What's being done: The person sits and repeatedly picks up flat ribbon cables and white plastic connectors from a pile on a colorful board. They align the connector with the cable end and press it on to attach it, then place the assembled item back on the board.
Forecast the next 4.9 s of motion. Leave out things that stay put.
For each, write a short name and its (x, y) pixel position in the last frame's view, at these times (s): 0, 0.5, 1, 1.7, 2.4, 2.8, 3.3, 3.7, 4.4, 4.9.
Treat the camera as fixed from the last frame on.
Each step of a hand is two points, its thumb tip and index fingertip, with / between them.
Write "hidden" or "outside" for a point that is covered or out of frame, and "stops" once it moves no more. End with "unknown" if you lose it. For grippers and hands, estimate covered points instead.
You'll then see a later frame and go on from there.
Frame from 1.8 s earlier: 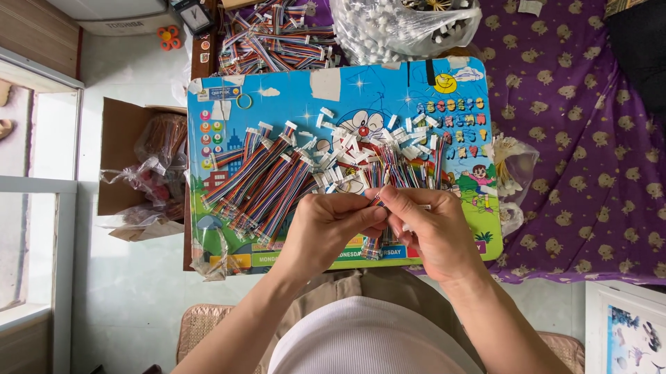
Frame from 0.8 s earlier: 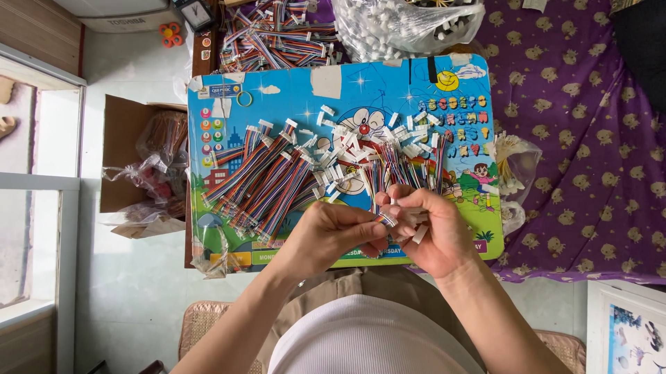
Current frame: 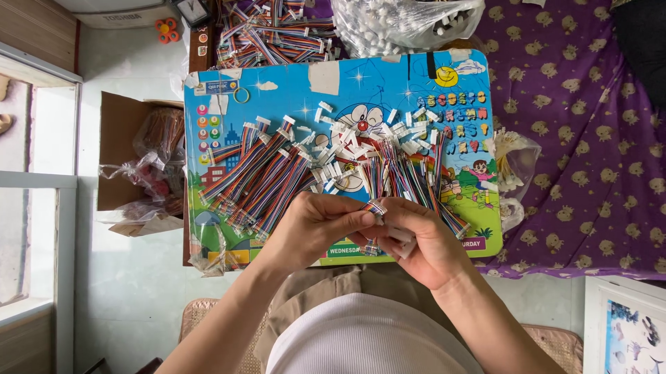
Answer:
multicolored ribbon cable: (370, 211) (369, 216) (325, 246) (330, 242) (344, 227) (342, 224) (343, 227) (337, 221) (284, 199) (291, 189)
white plastic connector: (383, 207) (381, 211) (382, 227) (381, 227) (375, 219) (371, 218) (369, 227) (372, 223) hidden hidden
handful of white connectors: (403, 240) (416, 246) (423, 222) (420, 220) (414, 220) (410, 220) (404, 227) (407, 221) (454, 221) (451, 248)
left hand: (374, 218)/(380, 221) (370, 224)/(376, 224) (369, 244)/(374, 245) (369, 240)/(371, 239) (358, 225)/(360, 237) (361, 228)/(364, 242) (359, 229)/(359, 245) (357, 228)/(356, 243) (326, 173)/(323, 178) (341, 183)/(340, 165)
right hand: (385, 210)/(379, 203) (386, 223)/(374, 216) (391, 230)/(381, 216) (385, 229)/(378, 220) (378, 224)/(377, 217) (373, 224)/(372, 215) (365, 228)/(364, 221) (373, 226)/(372, 217) (439, 181)/(427, 197) (432, 242)/(453, 237)

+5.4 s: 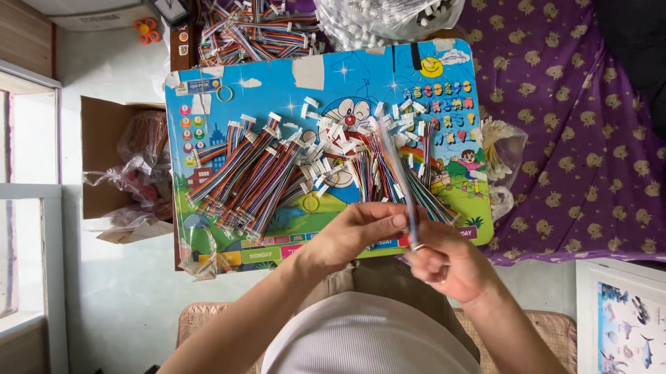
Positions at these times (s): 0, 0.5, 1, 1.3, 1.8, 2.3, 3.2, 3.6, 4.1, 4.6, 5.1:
multicolored ribbon cable: (400, 182) (378, 162) (351, 192) (367, 237) (372, 251) (360, 242) (356, 227) (358, 229) (337, 245) (329, 246) (336, 244)
white plastic connector: hidden hidden hidden hidden hidden hidden (409, 188) (384, 203) (394, 219) (397, 228) (398, 228)
handful of white connectors: (439, 270) hidden hidden hidden hidden hidden (426, 219) (430, 244) (432, 220) stops
left hand: (410, 220)/(424, 217) (406, 223)/(407, 233) (344, 139)/(362, 140) (405, 207)/(403, 221) (408, 220)/(400, 235) (404, 198)/(407, 205) (387, 205)/(390, 219) (386, 222)/(390, 235) (383, 239)/(387, 244) stops
right hand: (417, 219)/(417, 241) (393, 231)/(399, 246) (372, 258)/(366, 273) (399, 185)/(387, 192) (397, 186)/(386, 188) (402, 169)/(395, 174) (412, 193)/(391, 181) (399, 220)/(379, 203) (401, 225)/(388, 218) (406, 232)/(396, 217) (406, 229)/(396, 219)

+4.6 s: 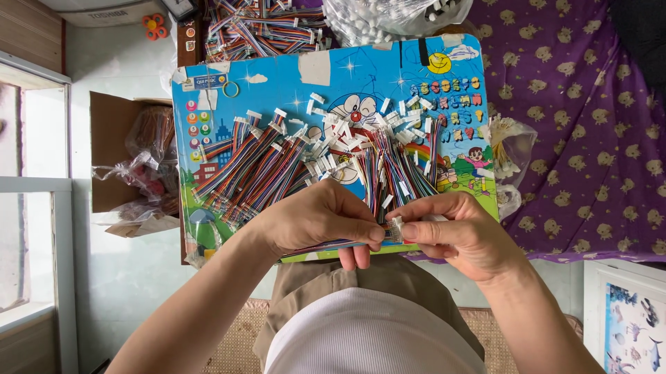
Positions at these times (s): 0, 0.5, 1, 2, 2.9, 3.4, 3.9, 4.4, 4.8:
multicolored ribbon cable: (328, 245) (336, 243) (339, 238) (337, 230) (339, 217) (333, 218) (333, 219) (331, 217) (328, 221)
white plastic connector: (396, 229) (400, 228) (395, 223) (386, 220) (385, 217) stops
handful of white connectors: (434, 220) (435, 222) (432, 218) (420, 220) (415, 218) (408, 219) stops
left hand: (384, 243)/(384, 247) (384, 242)/(382, 245) (382, 236)/(379, 241) (370, 224)/(370, 233) (361, 223)/(359, 236) (362, 228)/(358, 240) (362, 226)/(359, 243) (357, 213)/(358, 221) (358, 217)/(357, 232)
right hand: (406, 232)/(396, 217) (406, 229)/(396, 219) (394, 225)/(388, 215) (384, 223)/(382, 217) (382, 222)/(381, 214) (376, 221)/(373, 211) stops

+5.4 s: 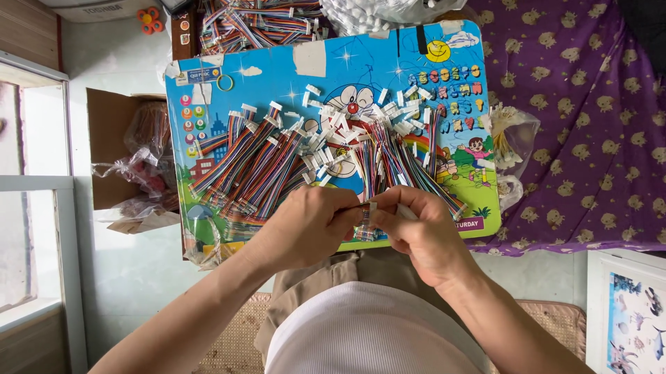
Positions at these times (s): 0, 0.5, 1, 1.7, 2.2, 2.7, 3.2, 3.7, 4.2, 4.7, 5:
multicolored ribbon cable: (299, 222) (298, 224) (294, 230) (273, 179) (274, 174) stops
white plastic connector: (373, 212) (369, 209) (365, 209) (289, 125) stops
multicolored ribbon cable: hidden hidden hidden (427, 185) (411, 174) (388, 151) (362, 182) (376, 229) (373, 239) (369, 211) (364, 226)
left hand: (357, 212)/(350, 227) (356, 213)/(343, 228) (358, 216)/(342, 226) (291, 144)/(278, 125) (401, 198)/(421, 195) (416, 213)/(415, 220) (355, 129)/(368, 131) (414, 201)/(414, 210) (416, 197)/(411, 207) (398, 179)/(404, 187) (407, 183)/(413, 191)
right hand: (372, 216)/(369, 208) (367, 212)/(368, 206) (368, 211)/(365, 204) (454, 211)/(466, 203) (440, 213)/(433, 225) (402, 217)/(398, 226) (394, 246)/(403, 261) (403, 166)/(392, 176) (403, 163)/(397, 171) (410, 150)/(391, 172) (394, 159)/(386, 168)

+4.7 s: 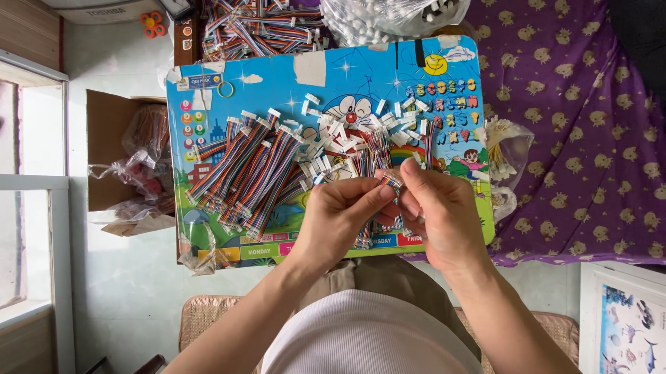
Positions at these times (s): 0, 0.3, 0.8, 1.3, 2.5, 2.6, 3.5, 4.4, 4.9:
multicolored ribbon cable: (364, 220) (359, 235) (360, 214) (351, 236) (328, 245) stops
white plastic connector: hidden hidden hidden (389, 198) (391, 225) (391, 226) (391, 236) (386, 234) (381, 234)
handful of white connectors: hidden hidden (420, 216) (408, 238) (439, 244) (437, 244) (424, 228) (419, 228) (416, 230)
left hand: (393, 190)/(399, 197) (402, 194)/(407, 201) (382, 194)/(387, 200) (385, 223)/(386, 231) (375, 241)/(376, 241) (373, 237)/(375, 239) (375, 249)/(378, 248) (371, 245)/(374, 244) (368, 247)/(371, 246)
right hand: (405, 162)/(386, 183) (389, 170)/(381, 179) (410, 196)/(379, 169) (392, 201)/(385, 208) (399, 228)/(388, 215) (399, 228)/(387, 216) (397, 238)/(388, 231) (389, 232)/(383, 228) (383, 234)/(379, 230)

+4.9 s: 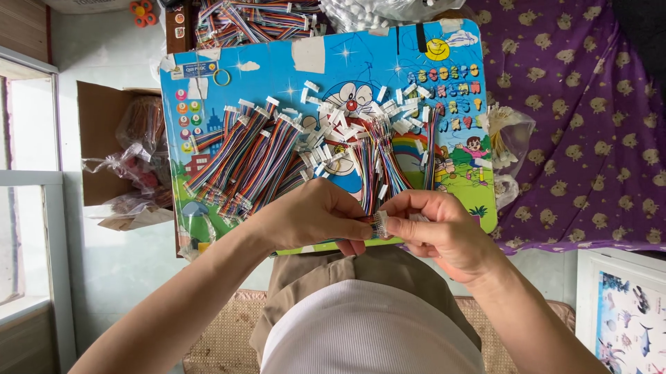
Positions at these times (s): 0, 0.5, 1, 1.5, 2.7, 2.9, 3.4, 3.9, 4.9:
multicolored ribbon cable: (333, 235) (334, 230) (344, 219) (345, 239) (301, 223) (305, 223) (322, 233) (316, 247) (271, 183)
white plastic connector: (383, 223) (383, 217) (388, 214) (380, 221) (373, 208) (373, 209) (378, 217) (377, 224) (291, 127)
handful of white connectors: (418, 218) (420, 216) (421, 217) (416, 221) (405, 214) (404, 212) (410, 213) (408, 217) hidden
left hand: (370, 236)/(373, 235) (373, 231)/(372, 233) (376, 225)/(375, 241) (370, 224)/(372, 247) (358, 213)/(346, 227) (358, 210)/(357, 229) (356, 205)/(349, 215) (359, 210)/(350, 224) (282, 140)/(277, 123)
right hand: (385, 223)/(381, 219) (382, 217)/(376, 213) (387, 216)/(383, 211) (373, 222)/(369, 218) (372, 210)/(369, 205) (374, 214)/(369, 207) (379, 220)/(373, 214) (377, 227)/(372, 222) (431, 220)/(440, 214)

